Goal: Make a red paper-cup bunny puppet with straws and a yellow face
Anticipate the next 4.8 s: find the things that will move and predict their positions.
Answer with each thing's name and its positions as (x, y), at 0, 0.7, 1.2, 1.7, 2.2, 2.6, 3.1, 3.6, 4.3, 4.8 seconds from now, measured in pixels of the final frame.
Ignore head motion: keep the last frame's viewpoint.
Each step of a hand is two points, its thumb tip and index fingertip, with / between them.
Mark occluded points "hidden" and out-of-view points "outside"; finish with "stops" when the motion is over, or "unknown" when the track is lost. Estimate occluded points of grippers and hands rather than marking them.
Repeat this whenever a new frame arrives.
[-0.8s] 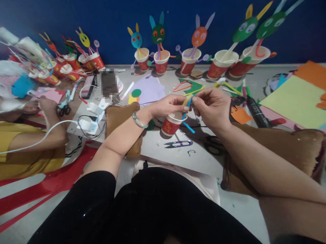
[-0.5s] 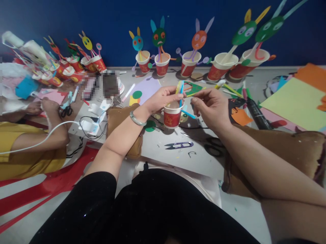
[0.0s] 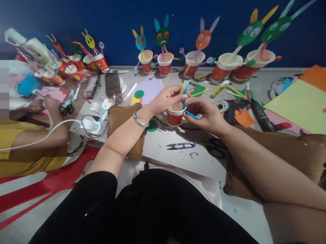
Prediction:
red paper cup with yellow and blue straws: (176, 114) (176, 116) (178, 114) (183, 111) (182, 107) stops
left hand: (191, 95)/(189, 97) (196, 99)/(190, 102) (194, 93)/(188, 97) (189, 86)/(186, 91) (186, 84)/(183, 91) (186, 85)/(185, 88) unknown
right hand: (180, 117)/(183, 108) (182, 118)/(187, 114) (185, 112)/(186, 111) (187, 108)/(194, 114) (190, 104)/(190, 106) (186, 104)/(191, 106) (188, 103)/(194, 108) (186, 104)/(192, 108) (187, 103)/(187, 104) (190, 103)/(187, 103)

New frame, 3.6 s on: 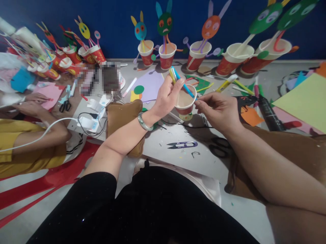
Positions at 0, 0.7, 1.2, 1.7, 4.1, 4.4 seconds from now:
red paper cup with yellow and blue straws: (185, 101) (184, 100) (184, 103) (183, 104) (162, 62) (141, 54)
left hand: (178, 74)/(179, 78) (182, 74)/(178, 79) (181, 75)/(178, 82) (183, 76)/(181, 84) (131, 21)/(138, 27) (105, 0)/(103, 14)
right hand: (189, 102)/(195, 105) (190, 100)/(190, 100) (193, 100)/(190, 100) (192, 102)/(189, 101) (178, 119)/(177, 121) (131, 149)/(127, 138)

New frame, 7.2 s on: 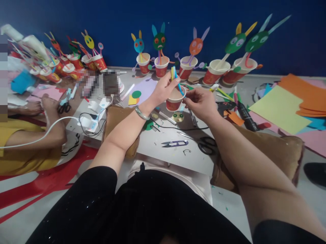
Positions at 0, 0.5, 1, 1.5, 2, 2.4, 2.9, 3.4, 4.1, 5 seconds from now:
red paper cup with yellow and blue straws: (175, 98) (175, 99) (179, 95) (178, 102) (187, 93) (189, 92) (187, 96) (187, 98) (183, 93) (188, 98)
left hand: (181, 74)/(174, 79) (183, 76)/(180, 81) (182, 80)/(179, 81) (189, 93)/(185, 94) (180, 100)/(183, 71) (189, 101)/(190, 85) (196, 110)/(195, 90) (194, 117)/(195, 91) (190, 105)/(189, 89) (196, 112)/(197, 96)
right hand: (178, 97)/(182, 97) (182, 97)/(183, 97) (187, 93)/(187, 92) (180, 95)/(187, 90) (194, 82)/(198, 85) (199, 78)/(202, 81) (195, 81)/(200, 83) (188, 89)/(193, 88) (191, 84)/(196, 81) (187, 86)/(197, 85)

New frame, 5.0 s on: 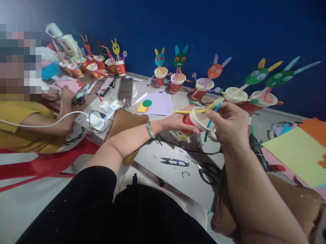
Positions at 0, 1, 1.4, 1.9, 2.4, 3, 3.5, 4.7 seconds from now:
red paper cup with yellow and blue straws: (197, 120) (195, 121) (199, 122) (192, 127) (189, 131) (187, 129) (185, 127) (180, 129)
left hand: (203, 136)/(207, 119) (202, 136)/(203, 118) (187, 138)/(204, 120) (195, 113)/(189, 111) (197, 120)/(186, 118) (199, 119)/(186, 116) (197, 118)/(187, 114) (205, 114)/(191, 116)
right hand: (199, 109)/(208, 109) (198, 109)/(203, 111) (204, 105)/(210, 108) (191, 114)/(196, 114) (188, 116)/(192, 115) (187, 115)/(192, 114) (188, 114)/(193, 114) (190, 117)/(198, 115)

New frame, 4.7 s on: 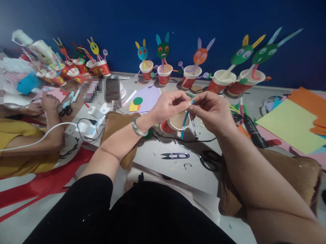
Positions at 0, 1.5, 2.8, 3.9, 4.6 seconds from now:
red paper cup with yellow and blue straws: (175, 122) (178, 115) (174, 115) (174, 114) (175, 109)
left hand: (196, 103)/(183, 107) (189, 84)/(179, 92) (184, 86)/(176, 91) (183, 85)/(175, 90) (189, 96)/(178, 90)
right hand: (182, 109)/(190, 104) (183, 117)/(190, 102) (184, 114)/(186, 113) (186, 110)/(186, 111) (184, 106)/(183, 106)

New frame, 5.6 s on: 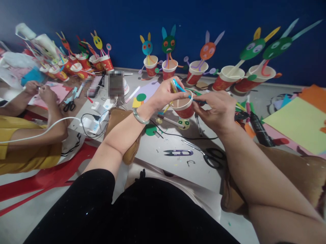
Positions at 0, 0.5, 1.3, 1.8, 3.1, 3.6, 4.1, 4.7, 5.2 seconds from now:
red paper cup with yellow and blue straws: (183, 105) (184, 105) (195, 94) (197, 93) (175, 103) (177, 104) (178, 105) stops
left hand: (196, 93)/(179, 89) (196, 93)/(180, 89) (183, 74)/(180, 80) (192, 81)/(180, 90) (195, 89)/(184, 94) (197, 95)/(190, 95) (195, 94)/(193, 92) (188, 92)/(183, 91) (186, 95)/(181, 95)
right hand: (191, 101)/(189, 103) (192, 100)/(189, 103) (206, 93)/(206, 93) (207, 93)/(206, 92) (187, 103)/(183, 107) (185, 104)/(183, 106) (187, 103)/(185, 105) (187, 101)/(186, 104) (188, 102)/(184, 101)

